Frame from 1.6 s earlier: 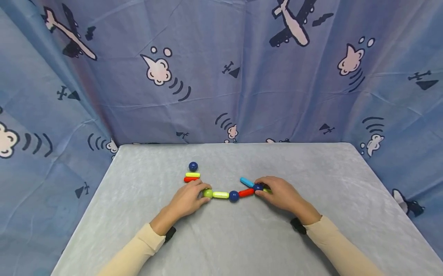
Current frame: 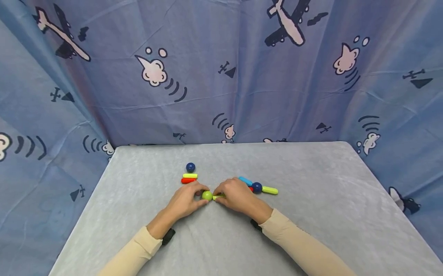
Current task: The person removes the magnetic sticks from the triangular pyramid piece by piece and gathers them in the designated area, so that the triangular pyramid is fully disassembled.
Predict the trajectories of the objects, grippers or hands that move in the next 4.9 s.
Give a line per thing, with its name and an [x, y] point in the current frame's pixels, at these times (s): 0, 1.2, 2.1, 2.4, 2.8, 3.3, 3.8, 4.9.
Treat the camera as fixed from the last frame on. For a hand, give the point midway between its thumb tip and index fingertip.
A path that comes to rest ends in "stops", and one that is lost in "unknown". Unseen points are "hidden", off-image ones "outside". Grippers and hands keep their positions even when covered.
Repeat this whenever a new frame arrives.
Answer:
green magnetic ball: [207, 196] [197, 194] [178, 171] [178, 172] [177, 172] [178, 171] [175, 169] [178, 166]
left hand: [217, 197] [206, 193] [186, 170] [189, 171] [190, 173] [190, 174] [188, 171] [192, 182]
right hand: [221, 197] [238, 196] stops

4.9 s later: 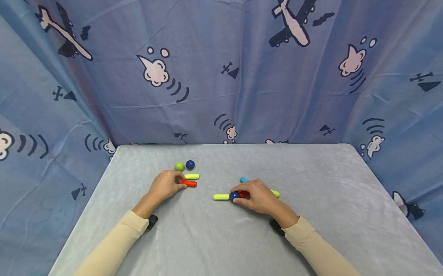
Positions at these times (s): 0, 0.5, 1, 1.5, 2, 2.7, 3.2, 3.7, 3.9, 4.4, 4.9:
yellow magnetic stick: [221, 197] [220, 198] [214, 200] [214, 200] [205, 203] [204, 202] [196, 199] [188, 189] [188, 188] stops
red magnetic stick: [245, 195] [243, 195] [237, 197] stops
left hand: [193, 183] [195, 180] [221, 199] [222, 200] [212, 203] [208, 203] [201, 200] [193, 191] [193, 189] [193, 187] [193, 185]
right hand: [239, 196] [238, 197] [231, 198] stops

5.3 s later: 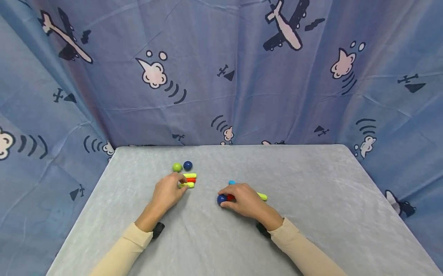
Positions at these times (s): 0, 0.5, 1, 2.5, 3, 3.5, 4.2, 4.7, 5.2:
dark blue magnetic ball: [222, 200] [222, 199] [222, 200] [171, 179] [170, 175] stops
red magnetic stick: [232, 198] [235, 196] [235, 197] [235, 197] [235, 197] [235, 197] [226, 206] stops
dark blue magnetic ball: hidden hidden hidden [247, 193] [247, 193] [247, 192] [233, 195] stops
light blue magnetic stick: [233, 183] [233, 184] [233, 184] [237, 186] [237, 186] [236, 185] [221, 194] stops
yellow magnetic stick: [262, 196] hidden hidden [255, 195] [255, 195] [256, 193] [243, 194] stops
left hand: [196, 186] [232, 200] [232, 199] [180, 177] [179, 174] [178, 172] [215, 191] [226, 196] [228, 196]
right hand: [227, 199] [238, 197] [236, 197] [250, 193] [251, 193] [251, 191] [240, 195] stops

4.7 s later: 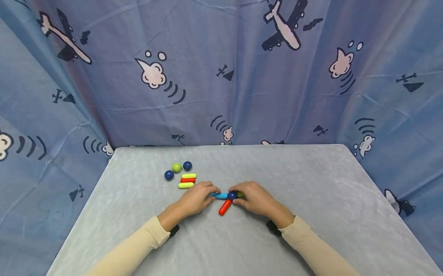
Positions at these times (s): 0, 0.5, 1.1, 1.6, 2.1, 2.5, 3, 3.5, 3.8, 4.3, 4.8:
red magnetic stick: [225, 207] [224, 207] [225, 206] [224, 206] [224, 206] [225, 206] [225, 206] [224, 206] [224, 206] [223, 206] [216, 212]
dark blue magnetic ball: [233, 196] [233, 196] [232, 195] [233, 196] [233, 196] [233, 196] [233, 196] [233, 196] [233, 196] [232, 196] [225, 201]
light blue magnetic stick: [220, 195] [219, 196] [219, 196] [215, 196] [215, 196] [203, 193] [188, 192] [185, 191] stops
yellow magnetic stick: [242, 194] [242, 195] [242, 195] [241, 194] [241, 194] [242, 195] [242, 195] [242, 195] [241, 194] [241, 195] [233, 200]
left hand: [225, 196] [227, 196] [228, 196] [223, 196] [219, 196] [207, 195] [192, 192] [188, 192] [187, 190] [186, 189] [210, 198]
right hand: [238, 196] [238, 196] [238, 196] [238, 196] [238, 196] [238, 196] [239, 197] [238, 196] [238, 196] [237, 196] [231, 202]

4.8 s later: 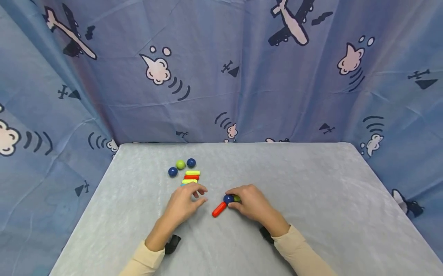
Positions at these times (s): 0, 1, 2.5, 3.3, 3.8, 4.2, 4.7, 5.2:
red magnetic stick: [219, 209] [217, 208] [210, 207] [187, 191] stops
yellow magnetic stick: [237, 199] [236, 200] [237, 200] [237, 199] [235, 196] [235, 196] [232, 194] [220, 196]
left hand: [214, 196] [226, 209] [214, 208] [191, 192] stops

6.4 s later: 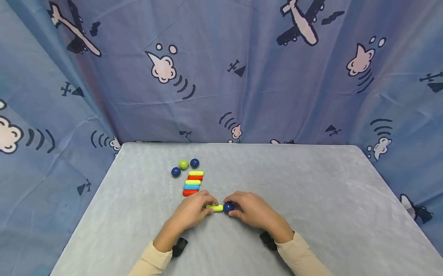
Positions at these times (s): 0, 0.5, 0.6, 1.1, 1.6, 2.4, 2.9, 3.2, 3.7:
yellow magnetic stick: [215, 208] [215, 208] [215, 208] [214, 208] [214, 209] [207, 207] [195, 200] [187, 198] [188, 198]
left hand: [224, 207] [223, 209] [223, 209] [223, 209] [223, 209] [215, 207] [201, 201] [193, 199] [192, 199]

